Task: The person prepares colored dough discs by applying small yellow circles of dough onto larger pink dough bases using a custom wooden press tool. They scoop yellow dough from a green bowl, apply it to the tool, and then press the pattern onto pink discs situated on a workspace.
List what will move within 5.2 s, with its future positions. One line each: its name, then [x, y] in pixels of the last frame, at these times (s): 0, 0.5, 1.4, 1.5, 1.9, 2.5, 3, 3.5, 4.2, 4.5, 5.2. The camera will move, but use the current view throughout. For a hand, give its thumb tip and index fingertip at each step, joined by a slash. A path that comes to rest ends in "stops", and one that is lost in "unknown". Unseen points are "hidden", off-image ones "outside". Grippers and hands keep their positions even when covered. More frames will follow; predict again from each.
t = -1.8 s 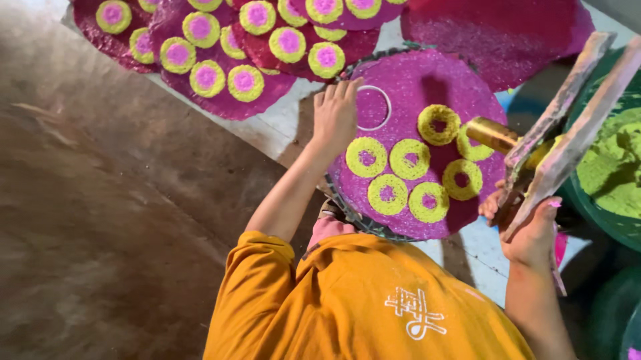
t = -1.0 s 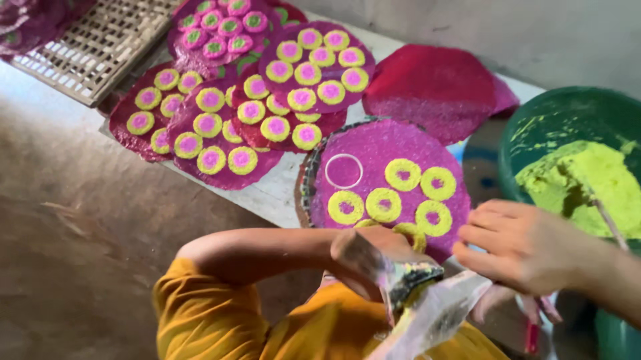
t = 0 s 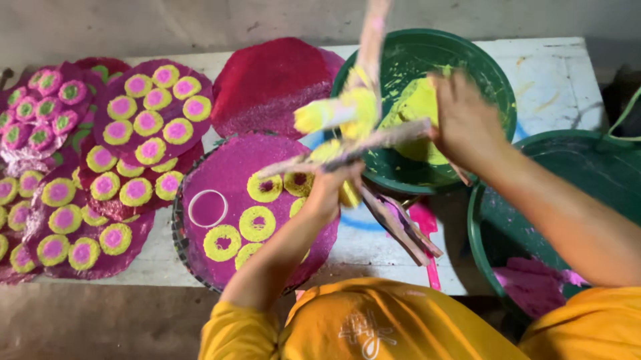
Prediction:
wooden dough press with brass nozzle, yellow-stained: [346, 135] [341, 111] [297, 127] [298, 146] [261, 198] [201, 201] [185, 207] [136, 200] [193, 160] [213, 157] [230, 280]
wooden spatula with yellow dough: [453, 165] [410, 130] [433, 149] [400, 162] [281, 202] [211, 208] [192, 204] [171, 191] [255, 196] [400, 126] [208, 209]
left hand: [357, 169]/[357, 161] [359, 134]/[356, 131] [308, 129]/[291, 106] [307, 151]/[296, 128] [270, 220]/[269, 206] [222, 225]/[199, 190] [196, 219]/[179, 191] [156, 197]/[120, 182] [201, 176]/[175, 149] [232, 189]/[225, 174] [246, 285]/[246, 260]
right hand: [427, 129]/[437, 80] [420, 134]/[424, 132] [460, 153]/[445, 154] [425, 164]/[407, 167] [281, 225]/[270, 214] [210, 219]/[210, 208] [215, 212]/[206, 201] [214, 199]/[196, 180] [282, 211]/[278, 194] [407, 141]/[417, 139] [229, 308]/[187, 292]

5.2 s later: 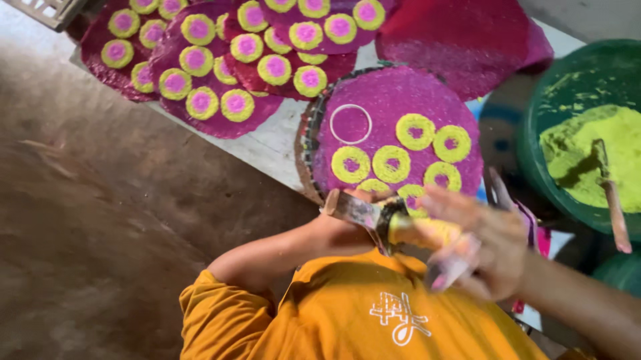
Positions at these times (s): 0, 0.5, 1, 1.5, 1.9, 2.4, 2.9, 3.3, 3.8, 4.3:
wooden dough press with brass nozzle, yellow-stained: [416, 230] [403, 182] [473, 152] [451, 145] [378, 174] [389, 150] [384, 152] [365, 139] [442, 161] [493, 161]
white plastic ring: [351, 124] [351, 124] [351, 124] [355, 155] [353, 162] [353, 162] [353, 162] [353, 162] [353, 162] [362, 140]
round woven tray with pink sheet and yellow dough rings: [393, 150] [393, 150] [405, 156] [398, 145] stops
left hand: [396, 234]/[405, 210] [379, 193]/[392, 170] [333, 153]/[322, 132] [355, 183]/[351, 127] [302, 91]/[362, 74] [298, 89]/[321, 85] [309, 93]/[324, 96] [292, 74]/[312, 82] [358, 131]/[366, 103] [362, 167]/[360, 107]
right hand: [436, 264]/[445, 238] [446, 244]/[425, 213] [467, 223]/[449, 174] [449, 213]/[433, 175] [441, 199]/[399, 209] [445, 163]/[453, 177] [433, 174]/[453, 209] [399, 160]/[410, 188] [496, 179]/[457, 195] [547, 201]/[479, 193]

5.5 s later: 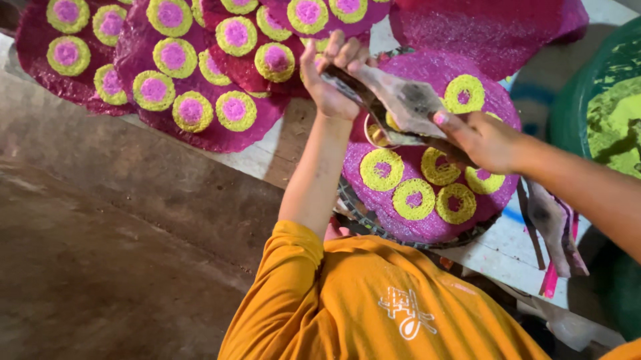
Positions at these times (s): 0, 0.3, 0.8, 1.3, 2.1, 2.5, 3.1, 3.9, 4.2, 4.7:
wooden dough press with brass nozzle, yellow-stained: [406, 108] [417, 95] [419, 114] [545, 122] [509, 99] [421, 50] [423, 46] [521, 43] [574, 120] [592, 159]
white plastic ring: [385, 129] [385, 129] [385, 129] [386, 123] [399, 81] [399, 81] [399, 81] [399, 75] [401, 77] [402, 79]
left hand: [307, 45]/[329, 60] [332, 33]/[346, 50] [342, 43]/[369, 53] [396, 146]/[372, 88] [437, 28]/outside outside outside/[361, 3] [392, 72]/[390, 57] [386, 102]/[395, 94] [396, 95]/[395, 93]
right hand: [441, 119]/[450, 154] [450, 108]/[468, 135] [461, 129]/[476, 159] [594, 174]/[521, 157] [558, 131]/[505, 131] [458, 56]/[464, 96] [456, 55]/[464, 79] [574, 75]/[516, 107] [585, 170]/[518, 173] [594, 207]/[529, 201]

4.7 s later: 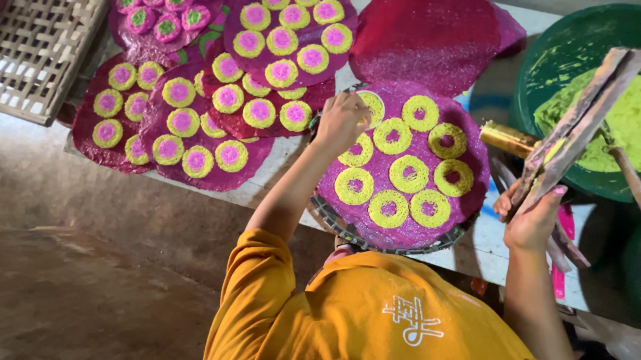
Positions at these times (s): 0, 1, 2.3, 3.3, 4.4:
wooden dough press with brass nozzle, yellow-stained: [556, 148] [570, 154] [586, 232] [534, 238] [534, 238]
wooden dough press with brass nozzle, pink-stained: [556, 240] [556, 240] [556, 240] [564, 214] [563, 214]
white plastic ring: [365, 110] [369, 110] [310, 143] [301, 192] [300, 188]
left hand: [366, 124]/[366, 122] [352, 126]/[367, 114] [321, 165]/[288, 122] [319, 202]/[313, 191] [318, 203]/[314, 192]
right hand: [573, 194]/[516, 200] [584, 199]/[526, 195] [574, 278]/[556, 277] [560, 248]/[593, 223] [523, 259]/[519, 253]

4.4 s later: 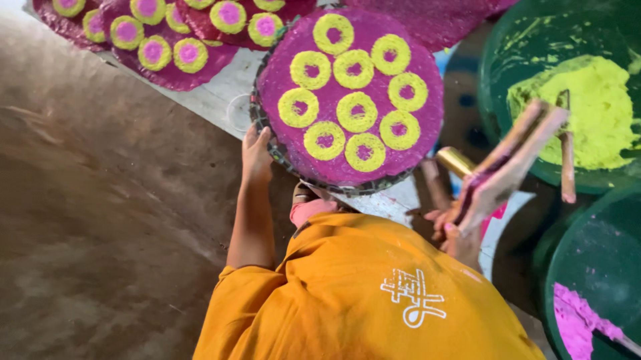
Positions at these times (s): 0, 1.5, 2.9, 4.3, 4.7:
wooden dough press with brass nozzle, pink-stained: [491, 180] outside outside outside outside
round woven tray with pink sheet and yellow dough rings: [349, 100] [357, 78] stops
wooden spatula with pink dough: [616, 335] hidden hidden hidden outside
left hand: [267, 129]/[267, 117] outside [308, 94]/[325, 56] [612, 192]/[612, 214] [525, 196]/[540, 192]
right hand: [446, 223]/[445, 219] [353, 28]/[362, 64] [382, 92]/[375, 115] outside outside

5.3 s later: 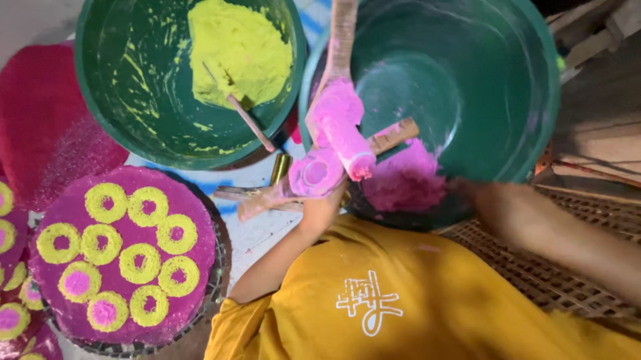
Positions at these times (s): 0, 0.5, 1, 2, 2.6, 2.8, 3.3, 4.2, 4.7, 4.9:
wooden dough press with brass nozzle, pink-stained: [325, 155] [305, 121] [342, 116] [326, 96] [282, 75] [334, 76] [315, 76] outside outside outside
wooden spatula with pink dough: [453, 185] [439, 202] [479, 116] [467, 103] [465, 61] [477, 43] [429, 49] [366, 80] [358, 64] [460, 73]
left hand: [345, 178]/[345, 169] [340, 144]/[340, 136] [364, 123]/[352, 69] [350, 114]/[339, 84] [326, 88]/[306, 52] [360, 89]/[346, 50] [333, 79]/[309, 22] [287, 2]/outside outside [248, 8]/outside
right hand: [471, 201]/[451, 186] [448, 219]/[431, 204] [517, 121]/[497, 106] [446, 120]/[425, 101] [518, 86]/[505, 71] [452, 73]/[437, 63] [497, 65]/[487, 52] [391, 96]/[369, 70] [378, 82]/[362, 55] [473, 94]/[466, 66]

